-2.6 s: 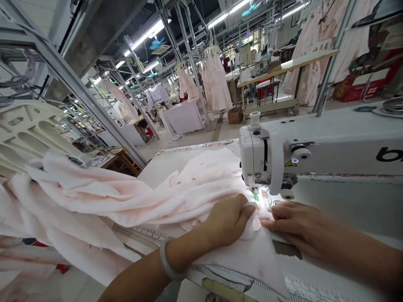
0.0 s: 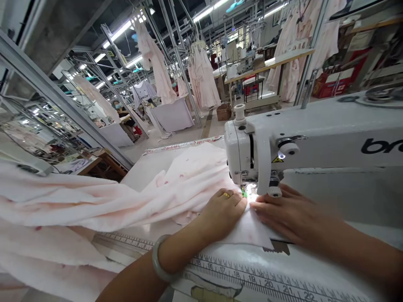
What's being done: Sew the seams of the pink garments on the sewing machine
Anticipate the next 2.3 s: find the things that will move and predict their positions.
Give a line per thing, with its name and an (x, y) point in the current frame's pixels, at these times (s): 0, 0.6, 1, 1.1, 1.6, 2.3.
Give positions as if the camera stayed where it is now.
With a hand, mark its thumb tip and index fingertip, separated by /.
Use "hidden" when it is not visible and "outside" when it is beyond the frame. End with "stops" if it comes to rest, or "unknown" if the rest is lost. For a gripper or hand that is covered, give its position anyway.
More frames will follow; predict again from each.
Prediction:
left hand: (240, 207)/(243, 207) (246, 228)/(247, 231) (245, 217)/(250, 215) (243, 213)/(249, 212) (241, 217)/(243, 220) (243, 210)/(244, 211)
right hand: (261, 215)/(254, 216) (263, 250)/(259, 259) (261, 239)/(252, 239) (261, 236)/(249, 230) (262, 241)/(251, 245) (262, 234)/(248, 228)

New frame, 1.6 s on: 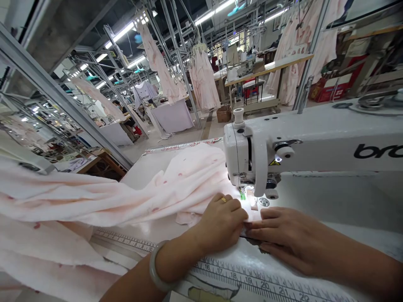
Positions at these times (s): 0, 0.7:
left hand: (238, 218)/(241, 222) (240, 211)/(242, 213)
right hand: (259, 242)/(248, 246) (258, 235)/(245, 229)

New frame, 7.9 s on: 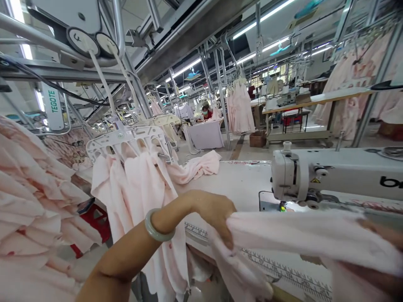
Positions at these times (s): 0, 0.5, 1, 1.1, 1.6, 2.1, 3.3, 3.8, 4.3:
gathered pink fabric strip: (296, 233) (255, 254) (248, 251) (246, 246) (239, 248) (239, 243) (240, 241) (240, 240) (241, 244)
left hand: (236, 254)/(231, 239) (219, 202)/(226, 203) (247, 196)/(253, 196) (250, 194)/(253, 193) (275, 240)/(286, 234) (274, 226)/(285, 223) (275, 221)/(282, 223) (268, 216)/(283, 222) (279, 226)/(283, 229)

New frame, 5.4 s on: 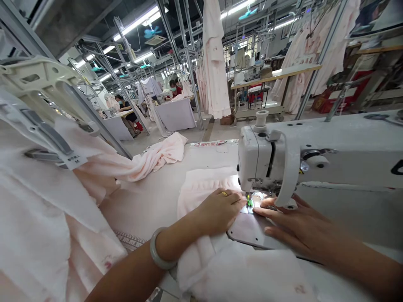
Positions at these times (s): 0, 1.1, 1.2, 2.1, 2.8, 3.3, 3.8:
gathered pink fabric strip: (201, 250) (198, 223) (195, 218) (194, 227) (197, 218) (197, 217) (196, 211)
left hand: (238, 213)/(247, 204) (221, 195)/(225, 183) (213, 188)/(217, 175) (248, 240)/(257, 230) (241, 222)/(252, 214) (241, 221)/(252, 213) (243, 216)/(249, 212)
right hand: (264, 229)/(252, 213) (260, 232)/(261, 230) (259, 233)/(252, 220) (259, 243)/(250, 227) (262, 234)/(246, 209) (268, 234)/(253, 223) unknown

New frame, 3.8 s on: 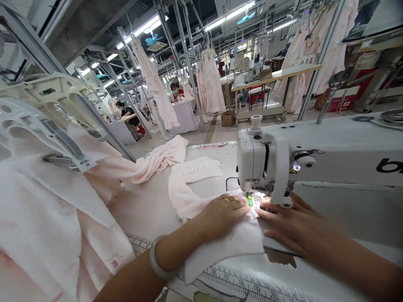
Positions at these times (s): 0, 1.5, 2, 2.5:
gathered pink fabric strip: (198, 211) (198, 204) (197, 225) (232, 253)
left hand: (244, 216)/(250, 212) (234, 210)/(247, 200) (178, 222)/(172, 223) outside/(250, 256)

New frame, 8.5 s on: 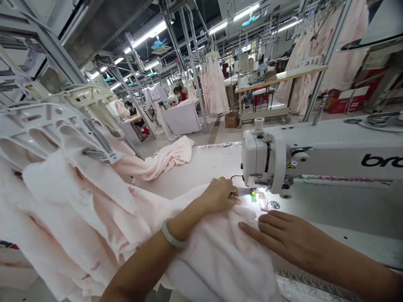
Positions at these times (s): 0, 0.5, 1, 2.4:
left hand: (237, 201)/(235, 202) (250, 197)/(237, 197) (254, 198)/(250, 198) (250, 205)/(250, 204)
right hand: (266, 234)/(240, 225) (283, 250)/(259, 248) (267, 226)/(257, 225) (264, 225)/(256, 223)

